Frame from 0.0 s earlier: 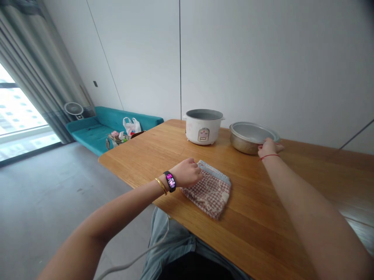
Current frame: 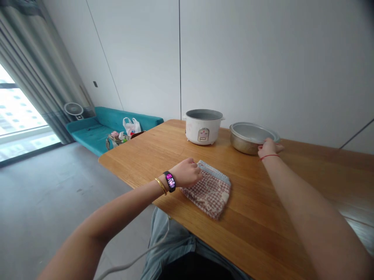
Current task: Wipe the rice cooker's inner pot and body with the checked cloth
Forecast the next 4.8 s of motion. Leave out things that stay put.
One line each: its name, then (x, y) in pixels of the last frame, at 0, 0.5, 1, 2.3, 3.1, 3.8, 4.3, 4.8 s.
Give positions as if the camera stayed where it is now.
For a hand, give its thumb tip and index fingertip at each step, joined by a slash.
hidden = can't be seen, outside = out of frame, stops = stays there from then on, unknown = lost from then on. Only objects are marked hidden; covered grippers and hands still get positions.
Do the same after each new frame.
white rice cooker body: (203, 128) (203, 128) (203, 128) (198, 135) (196, 134) (203, 144) stops
red checked cloth: (207, 190) (207, 190) (207, 190) (207, 190) (217, 180) (209, 152) (210, 149) (210, 116)
left hand: (200, 178)/(195, 178) (195, 178)/(190, 178) (190, 181)/(184, 181) (181, 125)/(180, 126) (177, 135)/(170, 127) (191, 144)/(183, 130) (205, 140)/(194, 130) (195, 136)/(184, 127)
right hand: (265, 141)/(272, 140) (268, 144)/(278, 144) (266, 143)/(278, 144) (199, 147)/(194, 146) (217, 182)/(210, 169) (213, 154)/(212, 152) (203, 145)/(197, 143) (213, 125)/(207, 114)

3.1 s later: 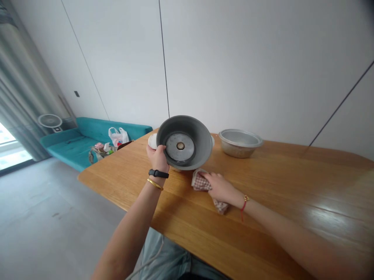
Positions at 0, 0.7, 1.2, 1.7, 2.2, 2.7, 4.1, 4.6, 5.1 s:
white rice cooker body: (183, 143) (191, 153) (195, 151) (192, 151) (193, 148) (191, 148) (190, 146) (191, 148) (191, 150)
red checked cloth: (207, 188) (198, 160) (197, 158) (196, 124) (190, 139) (193, 171) (232, 156) (226, 158) (216, 158)
left hand: (165, 146)/(157, 138) (179, 154)/(169, 140) (192, 149)/(180, 140) (182, 146)/(171, 137) (179, 147)/(168, 137) (174, 149)/(165, 138) (171, 135)/(165, 131) unknown
right hand: (208, 189)/(200, 176) (202, 162)/(201, 160) (190, 154)/(185, 152) (199, 133)/(193, 123) (195, 146)/(182, 142) (194, 165)/(184, 166) (232, 155)/(232, 146) (226, 158)/(229, 148) (218, 159)/(221, 149)

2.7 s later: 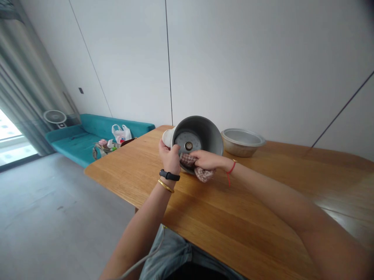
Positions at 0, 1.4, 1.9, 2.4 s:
red checked cloth: (197, 167) (235, 153) (229, 156) (219, 155)
left hand: (179, 145)/(170, 135) (175, 132)/(170, 128) unknown
right hand: (197, 162)/(187, 162) (235, 153)/(235, 144) (229, 156)/(232, 146) (221, 156)/(224, 146)

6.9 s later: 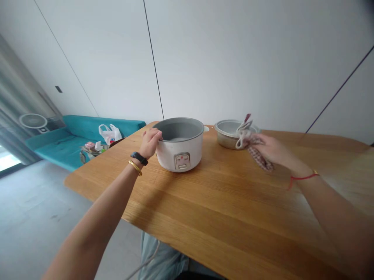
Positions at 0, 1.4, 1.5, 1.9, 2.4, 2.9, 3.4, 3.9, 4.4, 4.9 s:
metal inner pot: (234, 134) (180, 127) (180, 128) (185, 126) (232, 113) (238, 110) stops
white rice cooker body: (180, 145) (180, 151) (180, 151) (183, 148) (229, 129) (236, 125) stops
red checked cloth: (252, 145) (258, 175) (258, 175) (258, 175) (258, 175) (258, 175) (255, 150) (250, 151) stops
left hand: (160, 132)/(161, 142) (143, 148)/(146, 146) (144, 150)/(147, 148) (158, 148)/(157, 148) (155, 147)/(154, 148) (158, 150)/(157, 150) (164, 154)/(164, 154) (177, 164)/(176, 165) (178, 166)/(180, 165) (179, 168)/(181, 168)
right hand: (246, 145)/(243, 140) (199, 125)/(203, 121) (201, 126)/(207, 121) (180, 148)/(176, 134) (234, 126)/(232, 120) (227, 150)/(235, 147) (235, 154)/(233, 149) (200, 160)/(198, 157) (203, 160)/(202, 158) (201, 162)/(201, 161)

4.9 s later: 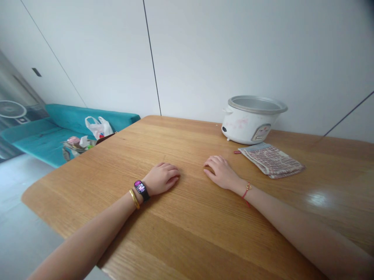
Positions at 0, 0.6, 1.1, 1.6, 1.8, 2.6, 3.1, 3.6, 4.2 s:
right hand: (206, 170)/(205, 168) (206, 170)/(204, 167) (206, 170)/(204, 167) (206, 170)/(204, 167) (206, 170)/(204, 167) (206, 170)/(203, 167) (206, 170)/(204, 167) (205, 170)/(204, 167) (206, 169)/(202, 160)

